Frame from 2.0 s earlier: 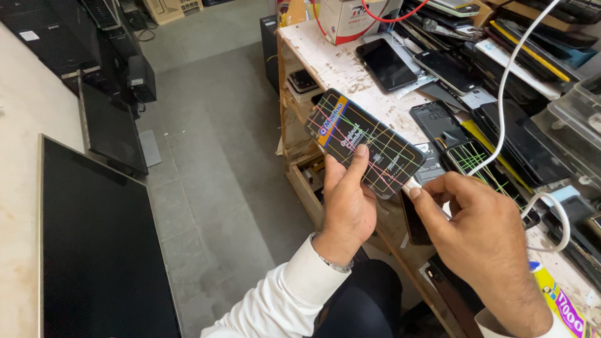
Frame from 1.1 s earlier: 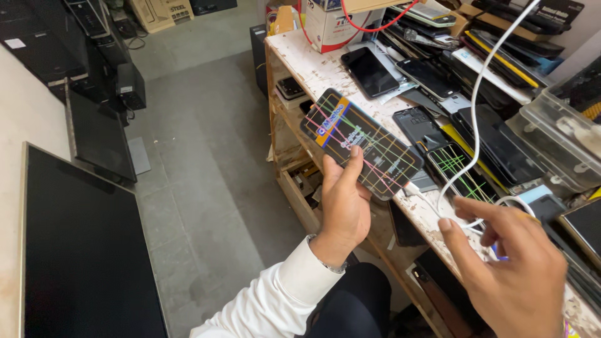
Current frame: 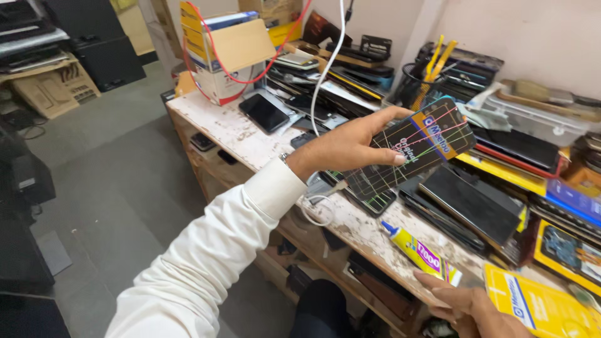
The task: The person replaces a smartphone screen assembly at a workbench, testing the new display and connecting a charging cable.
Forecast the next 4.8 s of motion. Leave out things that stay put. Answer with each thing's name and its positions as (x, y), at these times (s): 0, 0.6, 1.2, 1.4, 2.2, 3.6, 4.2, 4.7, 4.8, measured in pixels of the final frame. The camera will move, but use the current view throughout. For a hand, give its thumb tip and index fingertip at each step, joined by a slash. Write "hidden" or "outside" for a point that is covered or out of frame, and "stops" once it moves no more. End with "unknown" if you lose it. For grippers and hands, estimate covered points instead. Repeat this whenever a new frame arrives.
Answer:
rubber-banded phone with Meetoo screen film: (411, 148) (410, 172) (388, 155) (377, 162) (400, 179) (378, 140) (389, 135) (411, 189) (403, 166)
white charging cable: (314, 103) (311, 118) (307, 89) (304, 97) (310, 117) (301, 101) (309, 97) (292, 108) (305, 110)
tan rubber band: hidden hidden hidden hidden (495, 179) (445, 179) (476, 181) (439, 166) (432, 164)
left hand: (402, 161)/(415, 115) (407, 182)/(417, 179) (391, 150)/(402, 142) (385, 157)/(395, 149) (399, 194)/(423, 148) (379, 128)/(391, 108) (385, 125)/(396, 114) (398, 191)/(416, 167) (408, 169)/(422, 145)
right hand: (448, 315)/(438, 294) (555, 258)/(537, 201) (440, 125)/(399, 96) (417, 125)/(376, 114) (474, 203)/(513, 147) (488, 215)/(470, 228) outside/(574, 252) (446, 268)/(437, 188) (419, 262)/(434, 207)

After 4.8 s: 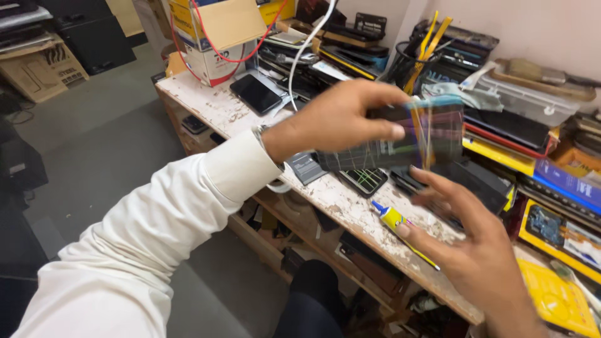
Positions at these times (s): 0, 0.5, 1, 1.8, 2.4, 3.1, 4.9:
rubber-banded phone with Meetoo screen film: (394, 139) (412, 121) (386, 144) (401, 141) (410, 140) (353, 70) (451, 170)
white charging cable: (291, 80) (309, 81) (287, 80) (298, 89) (302, 93) (346, 169) (349, 111)
tan rubber band: (424, 136) (476, 159) (421, 141) (423, 143) (404, 164) hidden hidden
left hand: (399, 142)/(414, 117) (401, 115)/(417, 96) (398, 148)/(411, 123) (400, 128)/(408, 119) (409, 126)/(402, 99) (338, 55)/(346, 46) (467, 161)/(477, 145)
right hand: (408, 237)/(426, 182) (573, 243)/(545, 208) (411, 217)/(427, 169) (432, 173)/(446, 166) (413, 176)/(442, 161) (489, 154)/(497, 151) (421, 275)/(425, 260)

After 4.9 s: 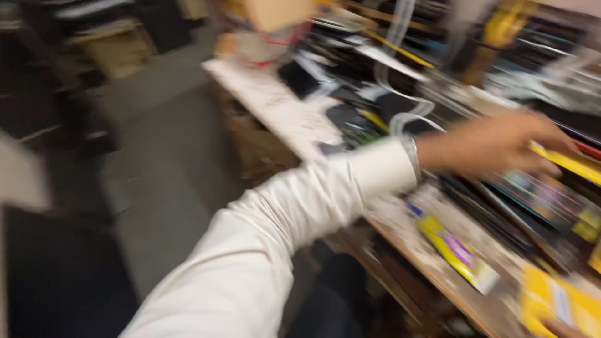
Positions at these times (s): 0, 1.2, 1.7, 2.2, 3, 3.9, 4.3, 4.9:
dark Oppo smartphone: (299, 77) (294, 64) (348, 220) outside outside outside stops
left hand: (541, 172)/(558, 153) (291, 61)/(288, 59) (345, 213)/(357, 198) (453, 332)/(455, 303) outside outside/(598, 325) outside/(600, 315) outside/(598, 318)

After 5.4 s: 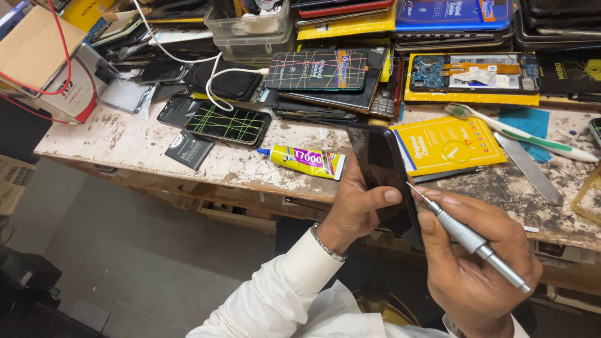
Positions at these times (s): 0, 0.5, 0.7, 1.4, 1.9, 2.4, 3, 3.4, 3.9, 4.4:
dark Oppo smartphone: (385, 188) (385, 187) (386, 187) (386, 185) (387, 186) (395, 177) (397, 173) (399, 173) (401, 173) (378, 160)
silver precision screwdriver: (468, 237) (466, 238) (465, 237) (466, 237) (467, 239) (478, 222) (486, 214) (490, 212) (489, 212) (573, 147)
left hand: (398, 194)/(391, 147) (398, 194)/(389, 146) (397, 196)/(387, 146) (398, 195)/(387, 144) (401, 194)/(388, 147) (407, 190)/(397, 141) (408, 191)/(399, 137) (410, 191)/(401, 136) (410, 190)/(400, 137) (347, 135)/(374, 126)
right hand: (427, 210)/(453, 202) (424, 210)/(453, 202) (424, 209)/(453, 202) (424, 209)/(453, 201) (423, 210)/(449, 201) (439, 199)/(465, 200) (459, 193)/(481, 194) (462, 192)/(486, 193) (460, 188)/(481, 190) (563, 162)/(556, 164)

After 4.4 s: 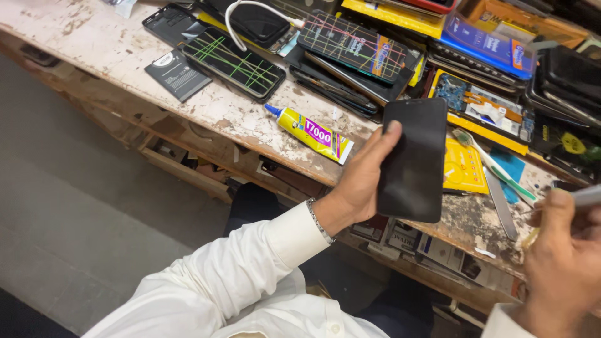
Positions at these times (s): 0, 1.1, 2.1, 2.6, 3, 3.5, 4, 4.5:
dark Oppo smartphone: (412, 160) (398, 154) (372, 145) (371, 153) (367, 160) (365, 160) (346, 149) (370, 155)
silver precision screwdriver: (582, 196) (518, 180) (523, 184) stops
left hand: (392, 126)/(418, 125) (364, 114)/(424, 121) (368, 119)/(386, 123) (369, 126)/(388, 142) (369, 135)/(384, 153) (368, 133)/(378, 160) (353, 124)/(379, 144) (396, 144)/(402, 134)
right hand: (566, 206)/(554, 206) (516, 192)/(538, 176) (457, 174)/(463, 173) (442, 174)/(446, 174) (442, 177)/(446, 175) (449, 180)/(454, 175) (401, 210)/(407, 210) (406, 215)/(414, 212)

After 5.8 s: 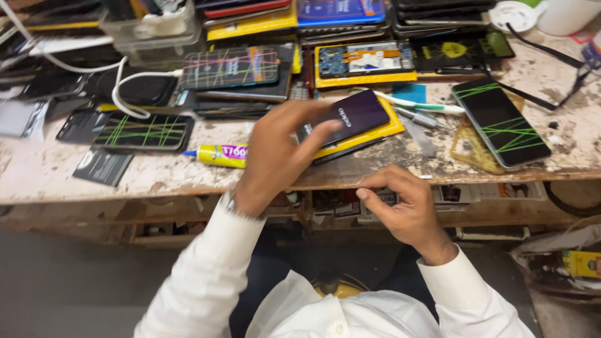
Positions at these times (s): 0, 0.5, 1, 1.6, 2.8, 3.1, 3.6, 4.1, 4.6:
left hand: (333, 129)/(324, 109) (264, 138)/(257, 160) (269, 135)/(269, 157) (273, 130)/(262, 155) (282, 130)/(273, 156) (285, 130)/(274, 155) (286, 128)/(280, 147) (301, 165)/(288, 171) (227, 167)/(225, 166)
right hand: (362, 192)/(364, 187) (352, 187)/(356, 182) (362, 183)/(363, 180) (354, 181)/(358, 176) (361, 184)/(363, 180) (362, 183)/(364, 180) (363, 179)/(365, 175) (366, 176)/(369, 174) (366, 175)/(369, 173)

